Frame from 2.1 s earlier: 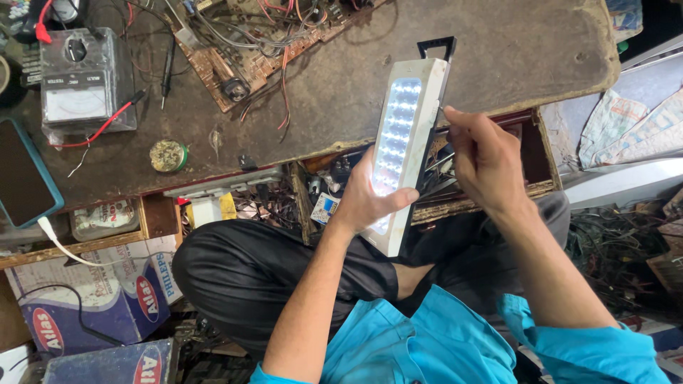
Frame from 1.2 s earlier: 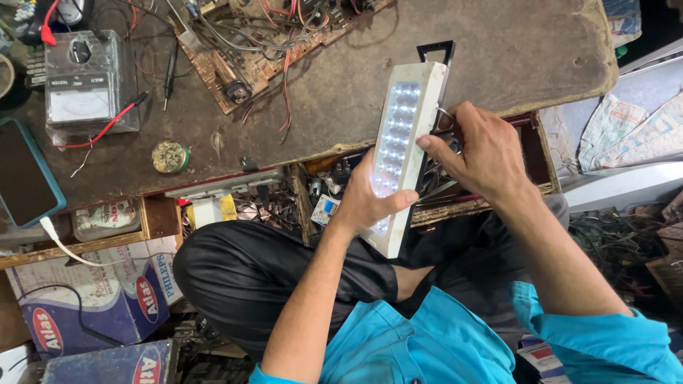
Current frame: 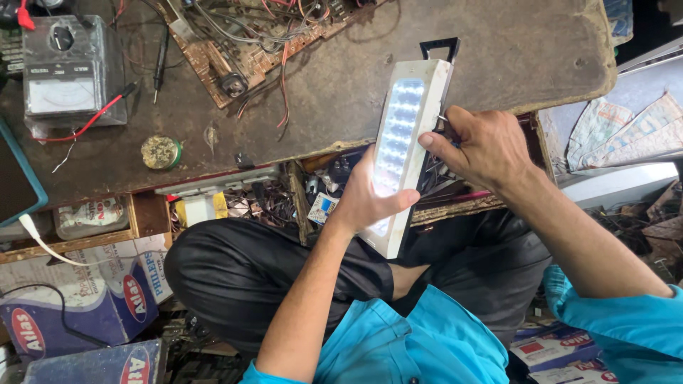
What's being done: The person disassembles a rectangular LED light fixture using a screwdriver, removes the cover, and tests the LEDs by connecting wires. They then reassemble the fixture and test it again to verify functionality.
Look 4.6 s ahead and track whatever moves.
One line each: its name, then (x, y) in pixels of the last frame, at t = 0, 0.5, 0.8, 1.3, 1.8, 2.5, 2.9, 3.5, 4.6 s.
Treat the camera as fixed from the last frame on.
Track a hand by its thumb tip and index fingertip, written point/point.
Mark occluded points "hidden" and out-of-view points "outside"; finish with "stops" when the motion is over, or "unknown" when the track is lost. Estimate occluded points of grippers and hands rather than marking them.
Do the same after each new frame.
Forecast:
small thin metal tool: (443, 118) (441, 125) (439, 130) (437, 137) (437, 137) (442, 135) (445, 135) (440, 116) hidden
left hand: (413, 195)/(403, 144) (424, 197)/(400, 151) (431, 201)/(396, 154) (417, 200)/(395, 153) (419, 200)/(398, 153) (419, 202)/(400, 153) (418, 199)/(400, 152) (413, 199)/(402, 151) (410, 198)/(400, 150)
right hand: (422, 139)/(461, 141) (438, 175)/(465, 163) (466, 165)/(472, 170) (446, 142)/(442, 138) (442, 142)/(450, 154) (448, 137)/(455, 149) (450, 147)/(455, 156) (447, 121)/(450, 123) (458, 128)/(459, 129)

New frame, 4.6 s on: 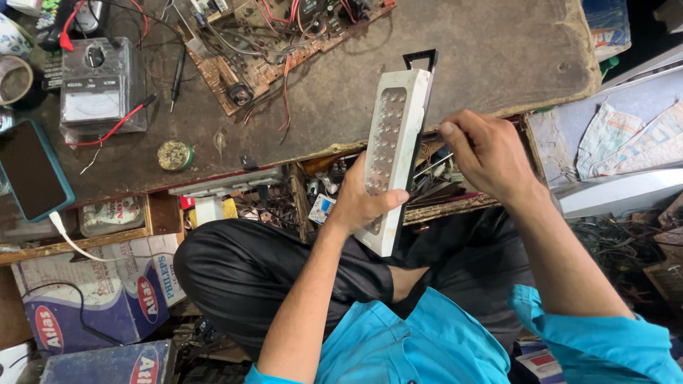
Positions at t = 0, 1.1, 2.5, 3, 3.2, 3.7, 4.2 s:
white rectangular LED light with black back and handle: (393, 155) (393, 195) (305, 231) (287, 227) (256, 228) (218, 237) (215, 243)
worn wooden drawer of tools: (425, 179) (424, 157) (345, 179) (345, 179) hidden hidden hidden
left hand: (402, 196)/(394, 152) (393, 226)/(399, 193) (192, 175)/(179, 139) (176, 171)/(177, 155) (131, 192)/(124, 174) (52, 247)/(47, 226) (64, 262)/(53, 253)
right hand: (446, 129)/(448, 131) (415, 188)/(421, 170) (382, 275)/(344, 258) (362, 247)/(319, 254) (328, 245)/(299, 254) (306, 236)/(287, 243) (303, 236)/(282, 237)

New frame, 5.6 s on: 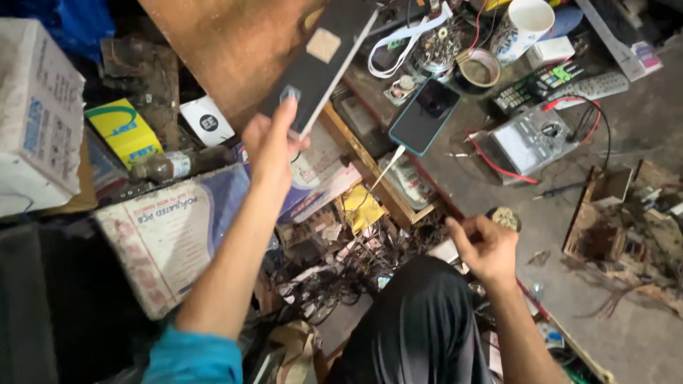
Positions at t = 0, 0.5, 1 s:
white rectangular LED light with black back and handle: (320, 59) (349, 17) outside
right hand: (453, 222)/(462, 233) (449, 239)/(464, 249) (441, 240)/(457, 247)

